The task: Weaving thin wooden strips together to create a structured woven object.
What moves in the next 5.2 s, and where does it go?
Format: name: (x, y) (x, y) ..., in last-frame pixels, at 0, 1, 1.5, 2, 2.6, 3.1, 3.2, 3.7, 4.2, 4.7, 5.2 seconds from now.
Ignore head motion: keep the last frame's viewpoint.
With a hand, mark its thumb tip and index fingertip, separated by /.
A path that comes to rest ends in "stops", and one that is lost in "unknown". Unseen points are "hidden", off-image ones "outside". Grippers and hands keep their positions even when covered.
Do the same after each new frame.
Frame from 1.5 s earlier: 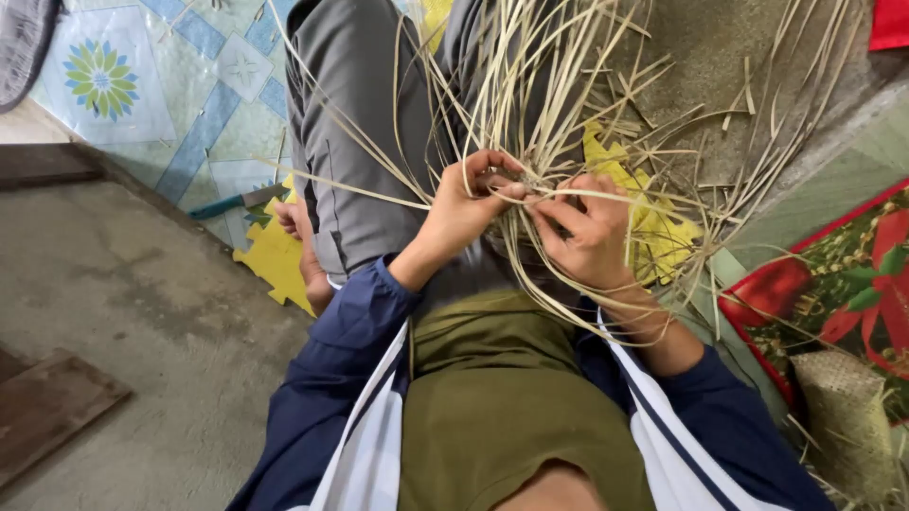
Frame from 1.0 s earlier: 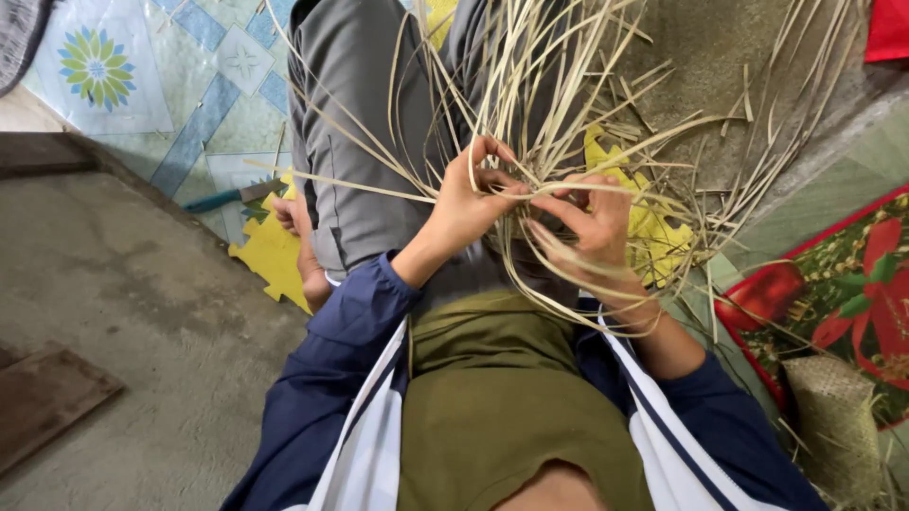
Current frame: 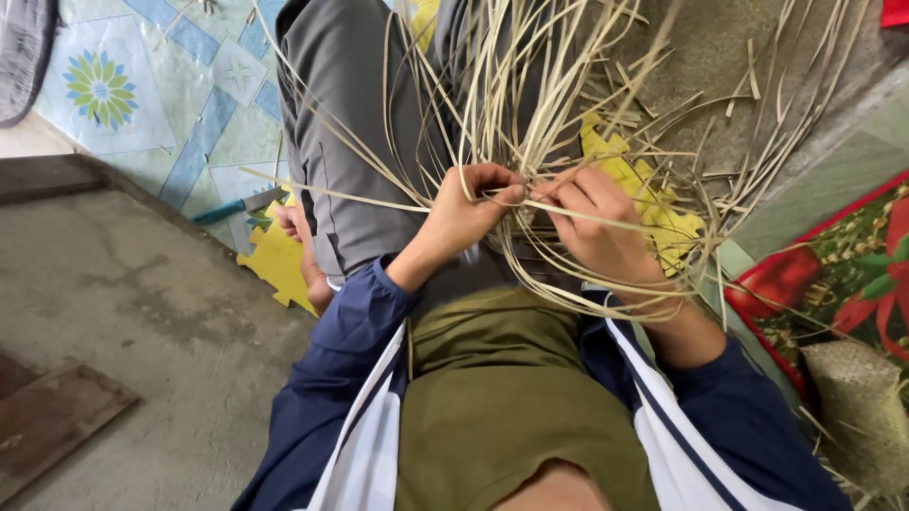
small woven piece with long pale strips: (523, 192) (523, 164) (521, 176) (513, 182) (528, 178) (524, 182) (524, 184) (523, 185) (520, 196) (518, 196) (528, 195)
left hand: (521, 196)/(520, 188) (537, 178)/(533, 176) (524, 190)/(524, 184) (530, 183)/(527, 174) (536, 187)/(530, 177) (521, 187)/(516, 184) (522, 187)/(516, 187) (528, 184)/(510, 184) (528, 196)/(511, 190) (528, 191)/(507, 175) (540, 203)/(527, 180)

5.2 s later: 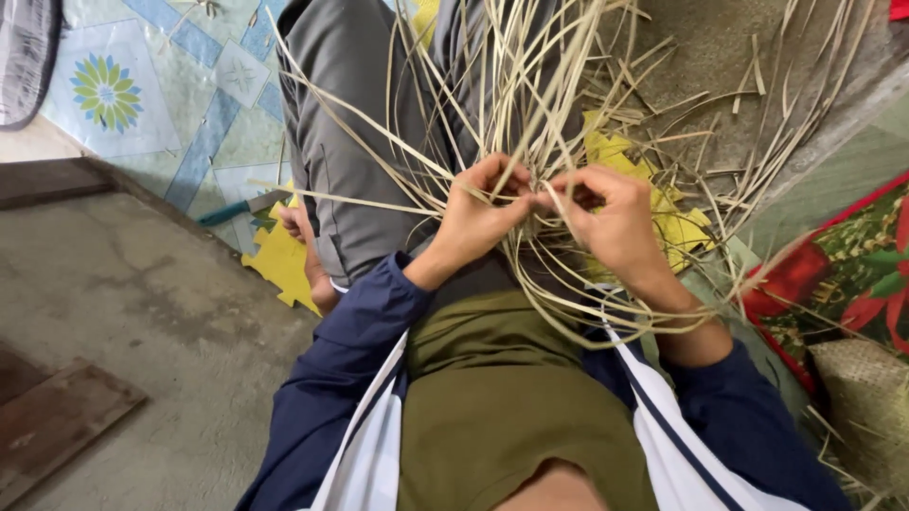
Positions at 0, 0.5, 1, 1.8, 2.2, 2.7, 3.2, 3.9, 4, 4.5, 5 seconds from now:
small woven piece with long pale strips: (531, 193) (535, 199) (532, 186) outside (553, 143) (547, 142) (522, 167) (547, 160) (550, 156) (541, 158) (534, 154)
left hand: (544, 201)/(530, 178) (537, 197)/(526, 166) (540, 198)/(541, 184) outside (548, 161)/(572, 102) (549, 154)/(550, 115) (280, 3)/(210, 15) (537, 157)/(538, 151) (540, 158)/(542, 150) (540, 150)/(538, 153) (530, 149)/(536, 146)
right hand: (544, 195)/(545, 191) (537, 224)/(544, 220) (532, 177)/(532, 163) (696, 321)/(688, 262) (673, 253)/(643, 202) (592, 138)/(594, 128) (506, 202)/(503, 180) (565, 159)/(566, 145) (563, 145)/(571, 137) (538, 152)/(539, 146) (542, 125)/(547, 123)

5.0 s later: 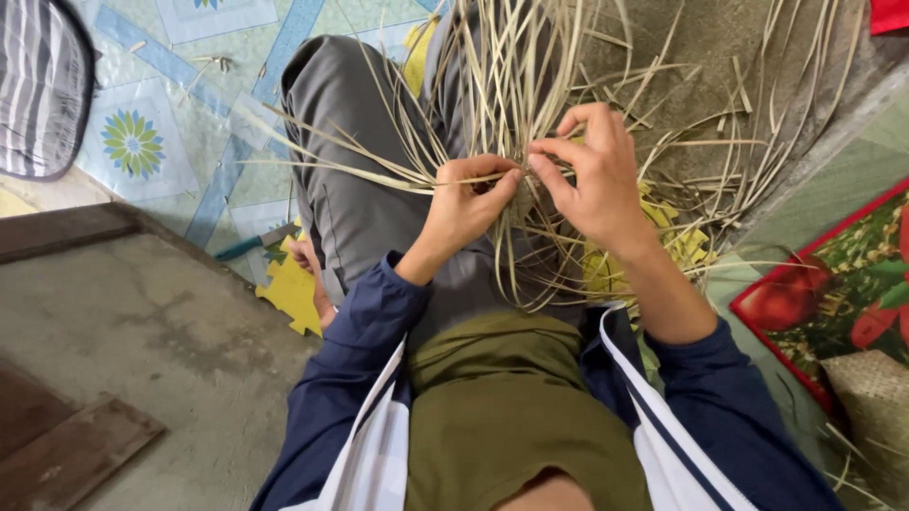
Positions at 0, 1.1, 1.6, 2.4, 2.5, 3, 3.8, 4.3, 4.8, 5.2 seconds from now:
small woven piece with long pale strips: (523, 182) (525, 186) (525, 184) (527, 195) (527, 197) (523, 195) (518, 194) (518, 194) (518, 204) (517, 204)
left hand: (518, 178)/(524, 174) (523, 181)/(523, 192) (530, 200)/(527, 197) (523, 193)/(523, 197) (524, 196)/(523, 197) (527, 200)/(524, 192) (518, 191)/(523, 195) (512, 187)/(515, 200) (514, 197)/(513, 207) (514, 198)/(512, 205)
right hand: (528, 155)/(535, 153) (540, 201)/(533, 187) (525, 156)/(533, 160) (529, 213)/(527, 211) (525, 215)/(524, 214) (529, 201)/(525, 190) (521, 176)/(529, 171) (516, 187)/(530, 188) (514, 236)/(522, 206) (528, 218)/(532, 208)

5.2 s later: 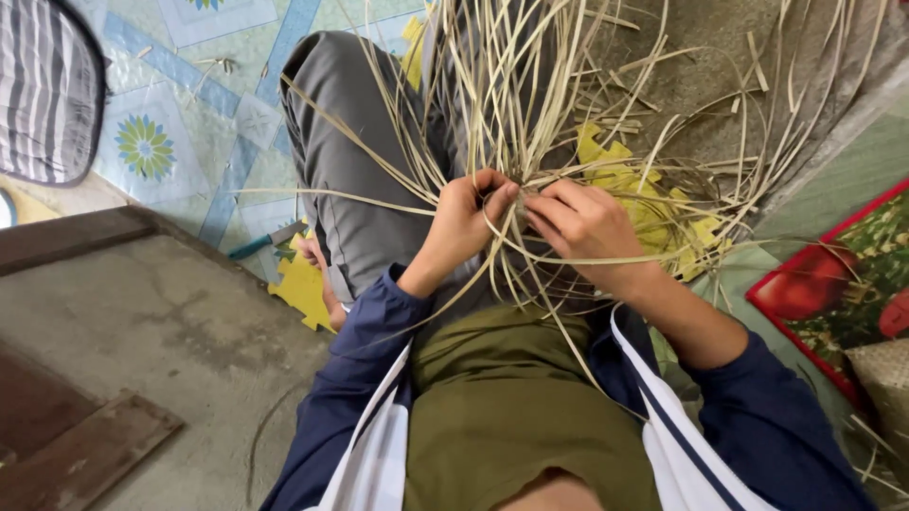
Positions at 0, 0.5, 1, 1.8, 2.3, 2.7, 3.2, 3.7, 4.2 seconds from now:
small woven piece with long pale strips: (518, 196) (526, 204) (523, 195) (505, 34) (543, 158) stops
left hand: (514, 190)/(513, 198) (521, 203)/(516, 208) (518, 191)/(516, 194) (506, 36)/(511, 48) (533, 166)/(529, 171) (544, 175)/(541, 171) (544, 174)/(545, 167) (538, 172)/(541, 162) (539, 172)/(534, 161)
right hand: (530, 210)/(534, 200) (528, 100)/(531, 108) (533, 211)/(533, 206) (795, 224)/(802, 222) outside (543, 176)/(550, 164) (544, 152)/(553, 150) (546, 159)/(535, 158) (548, 139)/(562, 136)

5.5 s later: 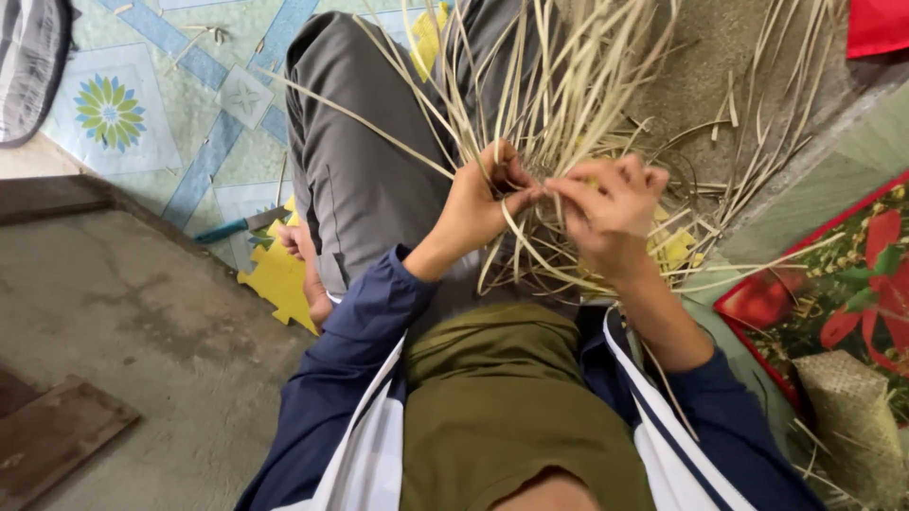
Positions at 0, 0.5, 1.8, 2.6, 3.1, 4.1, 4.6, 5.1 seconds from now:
left hand: (540, 196)/(519, 178) (524, 198)/(529, 183) (536, 192)/(527, 183) (544, 193)/(533, 187) (536, 188)/(528, 188) (540, 191)/(529, 181) (542, 202)/(530, 180) (538, 195)/(542, 184)
right hand: (554, 181)/(551, 182) (605, 138)/(666, 89) (546, 187)/(549, 175) (543, 177)/(547, 168) (539, 155)/(546, 156) (543, 212)/(544, 208) (558, 127)/(575, 114) (543, 199)/(556, 188)

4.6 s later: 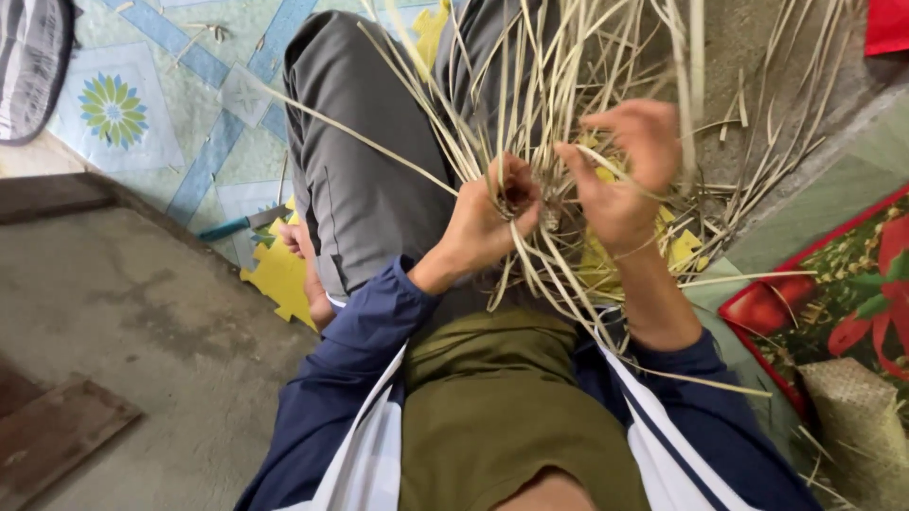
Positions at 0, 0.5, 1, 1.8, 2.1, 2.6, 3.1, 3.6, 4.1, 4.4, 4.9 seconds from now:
small woven piece with long pale strips: (543, 207) (546, 198) (547, 195) (559, 193) (535, 199) (541, 194) (537, 197) (535, 201) (538, 200) stops
left hand: (545, 205)/(534, 183) (541, 199)/(546, 187) (540, 193)/(542, 181) (551, 202)/(551, 182) (546, 206)/(547, 185) (540, 199)/(538, 188) (539, 193)/(532, 187) (535, 194)/(526, 188) (537, 197)/(518, 182) (539, 196)/(519, 177) (538, 191)/(510, 174)
right hand: (561, 130)/(579, 118) (546, 202)/(560, 191) (526, 278)/(529, 274) (579, 206)/(591, 190) (523, 195)/(531, 193) (553, 174)/(554, 171) (538, 176)/(563, 157) (541, 230)/(538, 204) (544, 174)/(546, 172) (542, 169)/(553, 168) (551, 202)/(560, 212)

